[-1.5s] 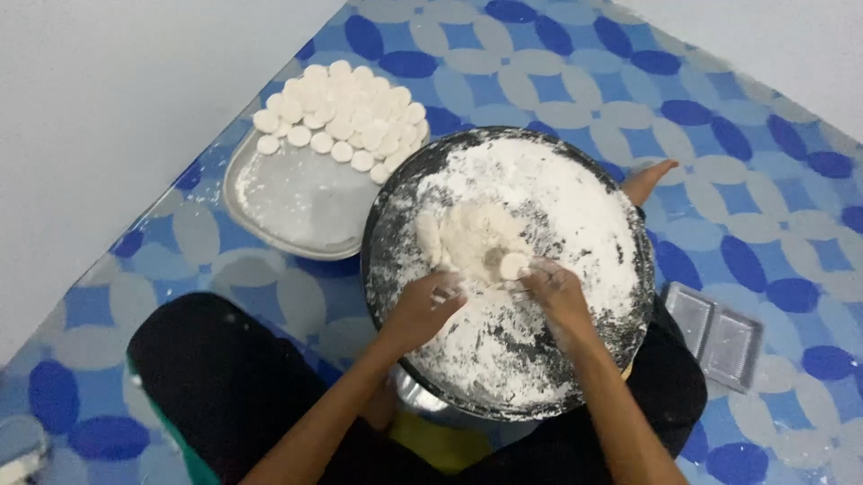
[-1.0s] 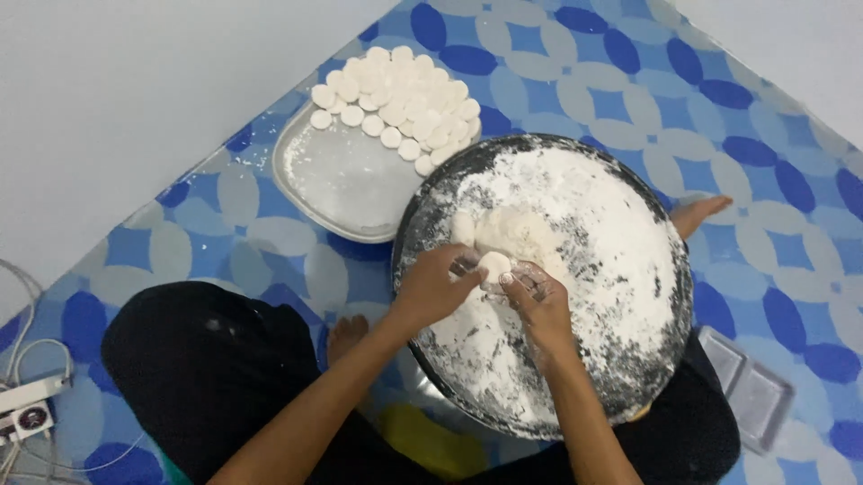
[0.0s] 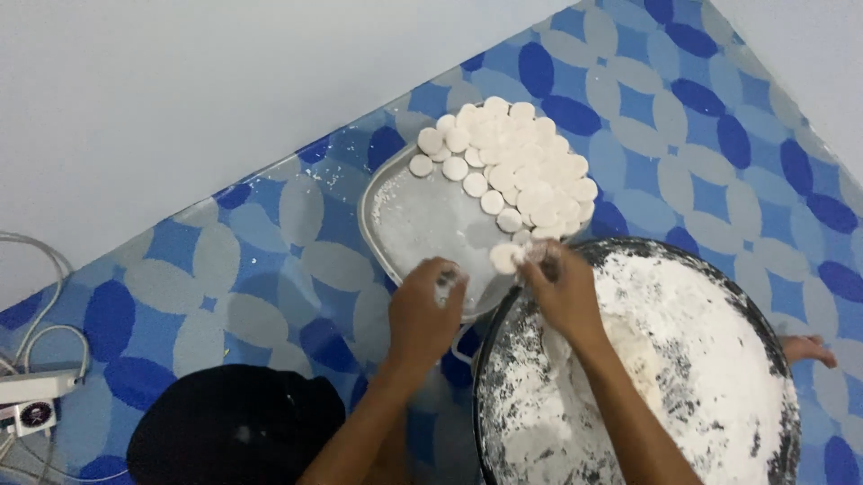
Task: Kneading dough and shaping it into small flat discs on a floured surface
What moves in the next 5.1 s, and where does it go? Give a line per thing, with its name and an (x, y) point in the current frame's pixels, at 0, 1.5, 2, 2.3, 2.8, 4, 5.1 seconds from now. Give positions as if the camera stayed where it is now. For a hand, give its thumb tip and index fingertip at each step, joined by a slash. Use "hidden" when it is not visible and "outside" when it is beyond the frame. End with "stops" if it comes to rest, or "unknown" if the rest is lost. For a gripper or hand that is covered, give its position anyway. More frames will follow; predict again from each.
large dough lump: (620, 357) (607, 358) (607, 357) (645, 382) (666, 418) stops
small dough piece: hidden hidden hidden (592, 365) (652, 466) (659, 477) (660, 463)
left hand: (461, 275)/(457, 274) (536, 372)/(561, 330) (564, 374)/(583, 323) (590, 382)/(575, 347) (635, 470)/(632, 435) (606, 470)/(617, 404) (666, 482)/(687, 462)
right hand: (518, 265)/(522, 271) (585, 385)/(630, 338) (594, 368)/(643, 340) (647, 402)/(679, 371) (655, 477)/(657, 458) (670, 471)/(667, 454) (652, 463)/(621, 476)

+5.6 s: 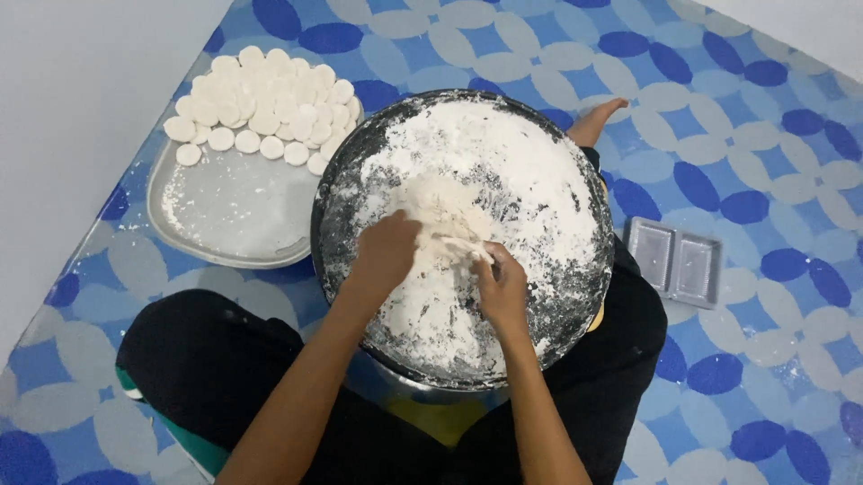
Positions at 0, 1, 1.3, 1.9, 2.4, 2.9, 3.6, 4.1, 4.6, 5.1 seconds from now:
small dough piece: (475, 251) (459, 257) (501, 248) (466, 260) (522, 253) (502, 259) (509, 257) (514, 259) (489, 253) (468, 254)
left hand: (413, 242)/(416, 233) (446, 259)/(444, 243) (386, 226)/(386, 215) (463, 264)/(461, 253) (377, 223)/(387, 210) (421, 258)/(397, 209) (366, 203)/(376, 211) (372, 207)/(367, 190) (395, 211)/(425, 235) (467, 280)/(457, 223)
right hand: (478, 260)/(471, 249) (461, 269)/(475, 247) (503, 253)/(511, 234) (467, 271)/(475, 252) (524, 256)/(514, 250) (502, 260)/(496, 254) (513, 268)/(512, 255) (510, 260)/(513, 245) (483, 261)/(487, 226) (495, 254)/(483, 239)

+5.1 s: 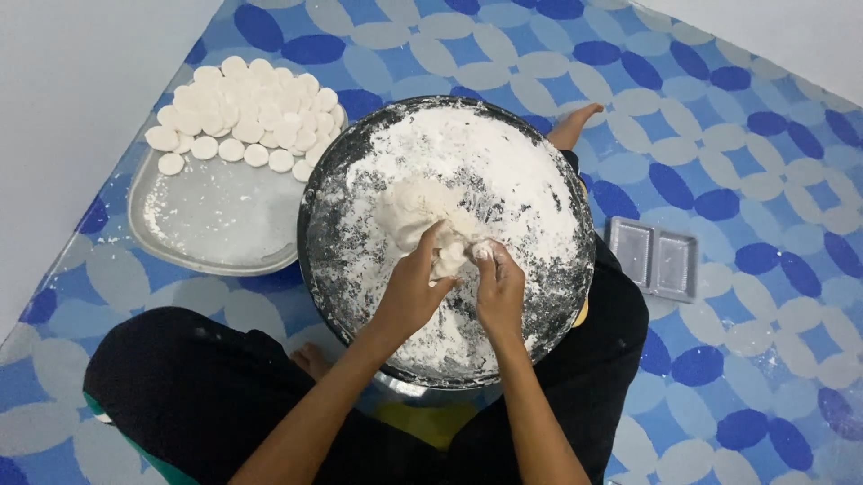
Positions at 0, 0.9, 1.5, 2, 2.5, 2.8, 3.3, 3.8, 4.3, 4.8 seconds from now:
small dough piece: (456, 255) (469, 258) (468, 300) (451, 294) (419, 292) (416, 288) (472, 276) (488, 277) (511, 256) (466, 276)
left hand: (455, 280)/(444, 224) (464, 271)/(454, 246) (458, 306)/(465, 282) (448, 318)/(437, 297) (368, 258)/(369, 224) (389, 259)/(380, 216) (469, 285)/(481, 250) (489, 270)/(509, 245) (521, 266)/(534, 228) (465, 285)/(473, 229)
right hand: (482, 254)/(469, 240) (497, 251)/(493, 248) (508, 248)/(497, 228) (522, 252)/(492, 242) (419, 313)/(415, 283) (414, 299)/(409, 281) (482, 272)/(468, 270) (527, 255)/(503, 255) (524, 264)/(505, 260) (488, 271)/(470, 282)

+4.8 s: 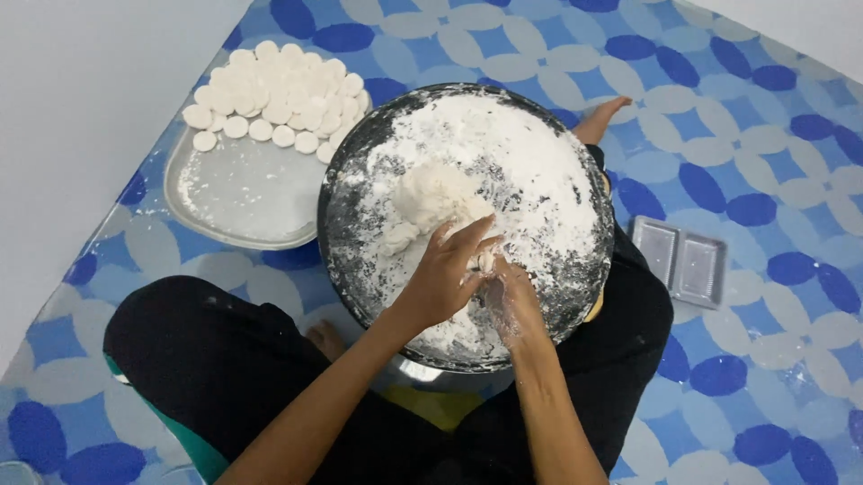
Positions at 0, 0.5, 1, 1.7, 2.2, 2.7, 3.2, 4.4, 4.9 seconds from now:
small dough piece: (481, 264) (456, 264) (473, 267) (495, 257) (498, 268) (489, 286) (496, 274) (487, 259) (487, 257)
left hand: (480, 272)/(491, 216) (449, 273)/(466, 228) (474, 274)/(487, 253) (497, 266)/(498, 250) (507, 261)/(499, 220) (493, 248)/(483, 202) (494, 262)/(503, 202) (474, 213)/(454, 210) (476, 249)/(469, 214)
right hand: (503, 261)/(485, 272) (466, 258)/(442, 268) (464, 254)/(458, 254) (505, 234)/(497, 200) (468, 326)/(473, 264) (529, 281)/(503, 246) (542, 271)/(522, 225) (574, 276)/(539, 256) (553, 261)/(507, 240)

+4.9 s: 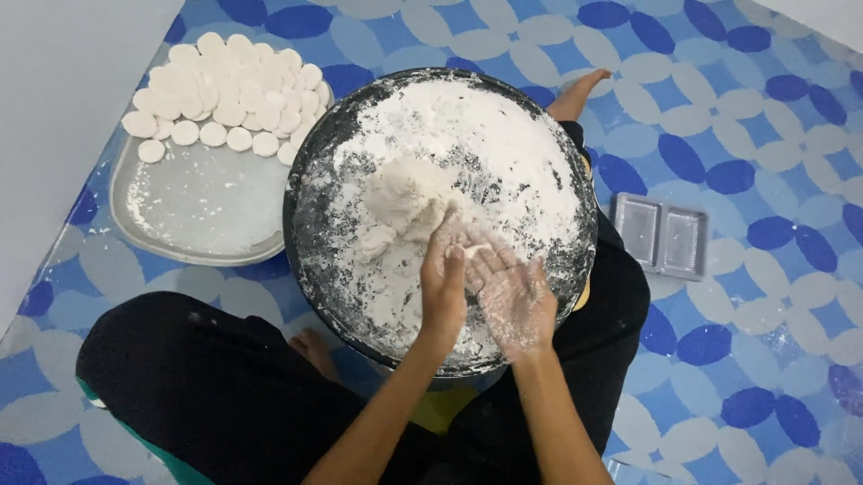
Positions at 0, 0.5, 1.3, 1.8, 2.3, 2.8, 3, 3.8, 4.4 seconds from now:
small dough piece: (473, 251) (445, 253) (449, 296) (468, 302) (470, 287) (513, 239) (509, 247) (501, 256) (509, 254)
left hand: (462, 246)/(452, 207) (465, 239)/(421, 227) (419, 244)/(422, 211) (444, 257)/(439, 196) (427, 227)/(412, 188) (391, 251)/(399, 237) (399, 259)/(402, 245) (440, 335)/(416, 284) (440, 335)/(421, 291)
right hand: (542, 249)/(492, 229) (558, 274)/(541, 238) (466, 338)/(446, 265) (510, 322)/(489, 251) (481, 310)/(476, 264) (524, 252)/(515, 219) (487, 266)/(501, 231) (468, 271)/(492, 230) (456, 254)/(484, 206)

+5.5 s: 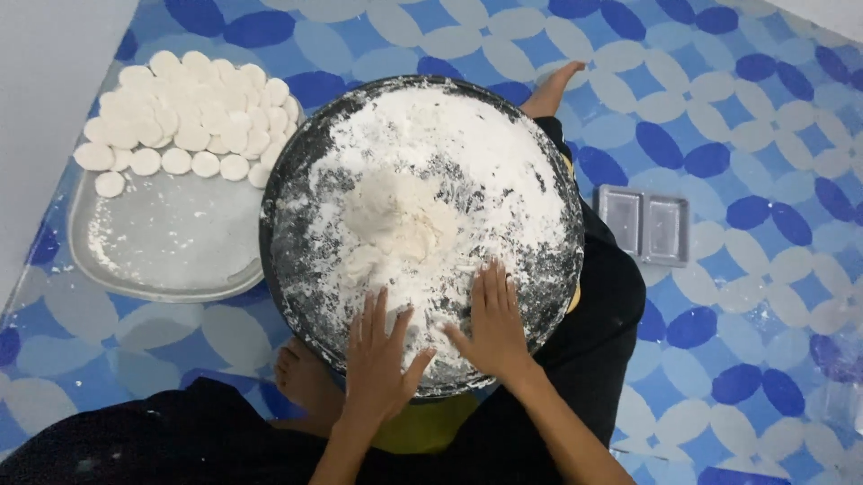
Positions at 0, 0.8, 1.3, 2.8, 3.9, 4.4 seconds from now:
small dough piece: (495, 284) (488, 283) (479, 274) (504, 254) (510, 244) (502, 246)
left hand: (431, 349)/(408, 309) (430, 350)/(410, 309) (434, 348)/(410, 309) (420, 347)/(405, 305) (409, 342)/(403, 311) (405, 343)/(402, 316)
right hand: (444, 318)/(481, 267) (433, 300)/(463, 242) (436, 333)/(462, 279) (505, 266)/(506, 252) (486, 263)/(499, 225) (465, 240)/(490, 195)

